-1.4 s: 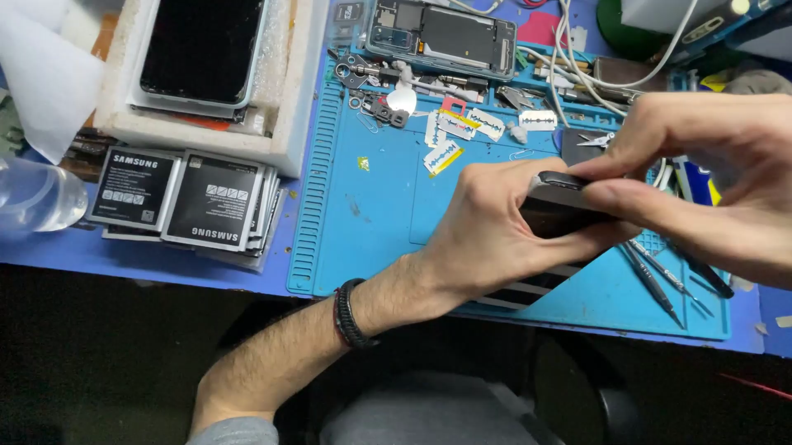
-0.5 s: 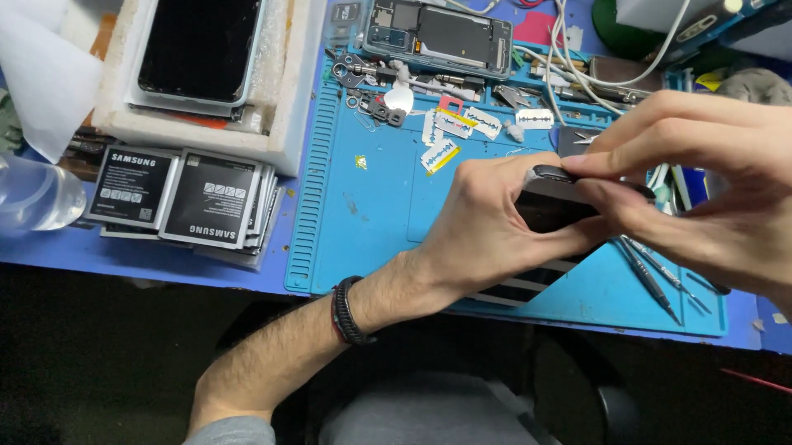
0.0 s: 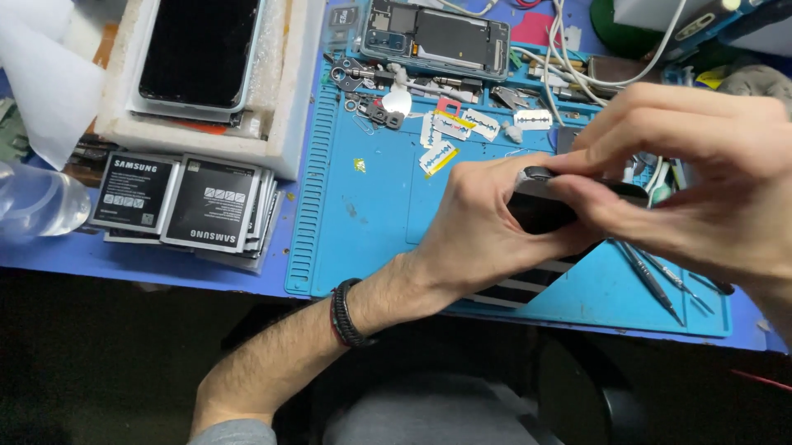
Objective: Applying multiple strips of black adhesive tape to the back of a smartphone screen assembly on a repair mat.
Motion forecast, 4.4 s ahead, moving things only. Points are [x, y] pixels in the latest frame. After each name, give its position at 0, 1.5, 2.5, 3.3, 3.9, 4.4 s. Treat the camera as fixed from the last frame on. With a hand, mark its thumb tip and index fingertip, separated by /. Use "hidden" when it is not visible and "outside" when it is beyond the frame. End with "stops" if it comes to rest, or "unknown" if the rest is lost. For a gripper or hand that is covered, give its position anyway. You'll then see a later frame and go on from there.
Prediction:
left hand: [599, 229]/[583, 187] [606, 225]/[552, 219] [602, 230]/[549, 215] [593, 220]/[561, 190] [598, 218]/[532, 215] [593, 220]/[542, 210]
right hand: [550, 180]/[573, 172] [554, 187]/[574, 176] [559, 187]/[574, 171] [538, 177]/[543, 166] [571, 205]/[574, 174] [553, 208]/[561, 172]

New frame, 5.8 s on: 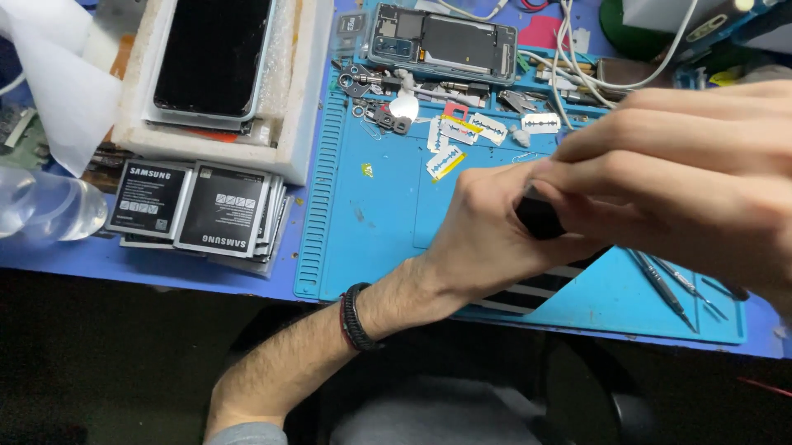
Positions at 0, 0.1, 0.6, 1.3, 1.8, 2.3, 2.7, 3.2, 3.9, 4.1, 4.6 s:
left hand: [603, 231]/[568, 202] [609, 231]/[546, 222] [606, 227]/[569, 210] [606, 227]/[560, 219] [601, 230]/[577, 189] [608, 231]/[573, 213] [606, 231]/[571, 211] [604, 229]/[550, 222] [605, 228]/[554, 221] [596, 233]/[550, 212] [601, 230]/[566, 202]
right hand: [562, 212]/[577, 176] [582, 222]/[573, 181] [574, 217]/[564, 177] [581, 223]/[562, 181] [569, 219]/[563, 180] [561, 216]/[574, 178] [559, 218]/[567, 177] [579, 218]/[563, 182] [582, 228]/[568, 181] [580, 229]/[562, 178] [564, 216]/[558, 176]

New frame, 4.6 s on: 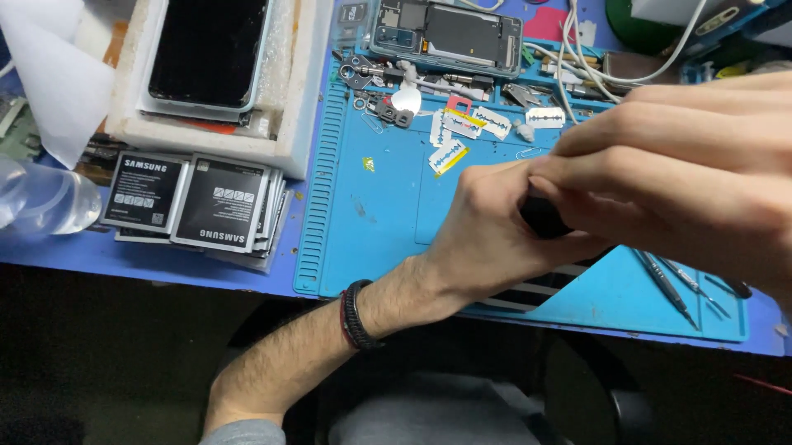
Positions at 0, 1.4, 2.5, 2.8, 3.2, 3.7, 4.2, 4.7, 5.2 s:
black smartphone with white tape strips: [548, 224] [557, 225] [552, 225] [554, 224] [561, 224] [562, 224] [556, 223] [566, 225] [563, 224]
left hand: [608, 230]/[573, 201] [613, 226]/[560, 217] [609, 222]/[566, 209] [610, 228]/[575, 199] [615, 221]/[576, 212] [621, 223]/[561, 216] [615, 225]/[573, 208] [623, 221]/[560, 219] [626, 223]/[569, 216]
right hand: [572, 216]/[566, 174] [606, 223]/[582, 175] [566, 216]/[555, 167] [562, 216]/[558, 168] [584, 224]/[568, 171] [598, 223]/[573, 172] [565, 209]/[565, 171] [602, 222]/[589, 173] [610, 225]/[591, 171]

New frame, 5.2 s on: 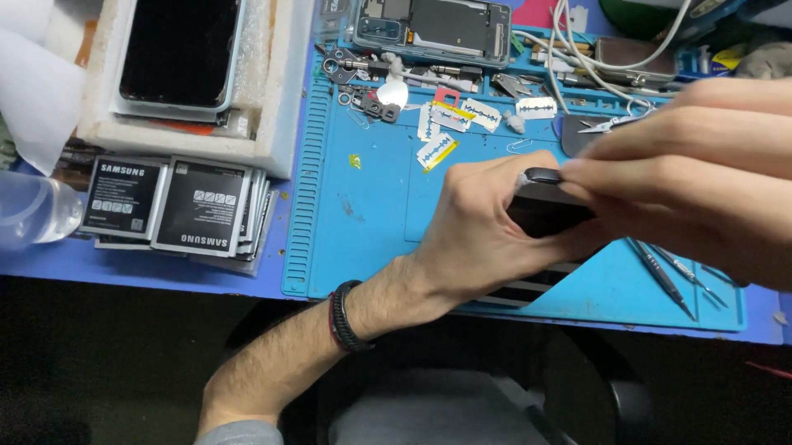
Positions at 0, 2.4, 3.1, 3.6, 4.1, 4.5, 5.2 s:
black smartphone with white tape strips: [546, 222] [562, 223] stops
left hand: [610, 220]/[552, 213] [627, 216]/[572, 206] [634, 220]/[576, 211] [627, 214]/[568, 210] [635, 223]/[573, 211] [632, 228]/[564, 215] [628, 224]/[566, 213]

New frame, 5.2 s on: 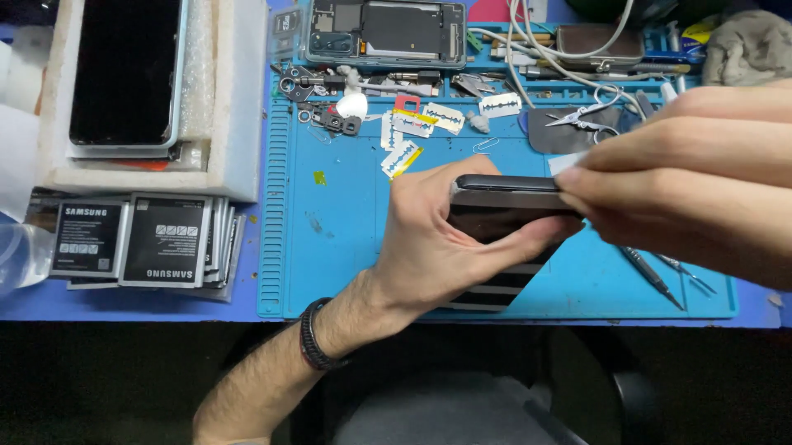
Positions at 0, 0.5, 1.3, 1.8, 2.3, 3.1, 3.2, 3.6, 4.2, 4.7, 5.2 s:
black smartphone with white tape strips: [504, 235] [505, 237] [503, 233] [506, 233] [501, 234] [507, 235] [506, 236] [498, 239] [501, 244] [503, 238] [626, 178]
left hand: [562, 229]/[502, 222] [567, 227]/[511, 220] [558, 224]/[509, 217] [564, 226]/[505, 223] [556, 224]/[496, 224] [567, 229]/[518, 219] [566, 232]/[515, 221] [555, 232]/[485, 232] [552, 236]/[498, 222] [551, 224]/[496, 222] [475, 168]/[518, 202]
right hand: [611, 231]/[587, 183] [638, 216]/[621, 168] [611, 225]/[570, 173] [619, 221]/[579, 173] [621, 224]/[584, 173] [590, 186]/[581, 175] [572, 188]/[593, 192] [431, 190]/[569, 171] [493, 226]/[512, 168] [483, 206]/[481, 162] [786, 52]/[788, 43]

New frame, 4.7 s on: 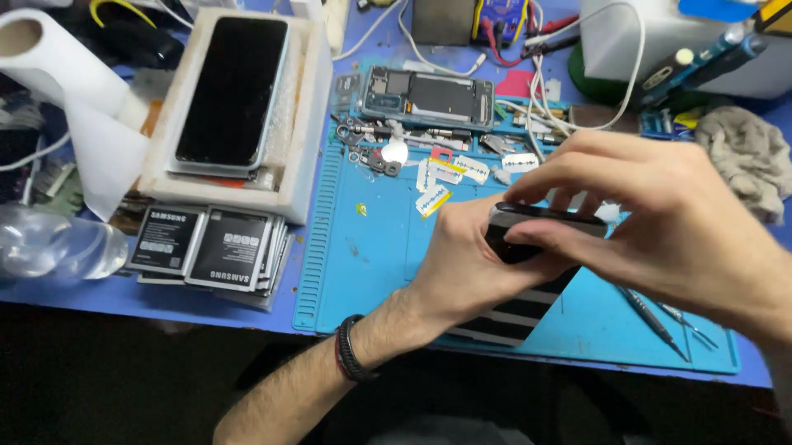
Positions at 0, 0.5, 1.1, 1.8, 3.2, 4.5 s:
black smartphone with white tape strips: [530, 263] [628, 226] [466, 157] [460, 174] [461, 177] [442, 175]
left hand: [568, 256]/[523, 251] [514, 204]/[540, 239] [502, 177]/[494, 143] [505, 177]/[498, 163] [508, 182]/[501, 169] [480, 166]/[473, 146]
right hand: [517, 235]/[516, 202] [745, 143]/[747, 137] [522, 245]/[537, 216] [526, 218]/[546, 262] [522, 200]/[551, 257] [523, 211]/[524, 222]

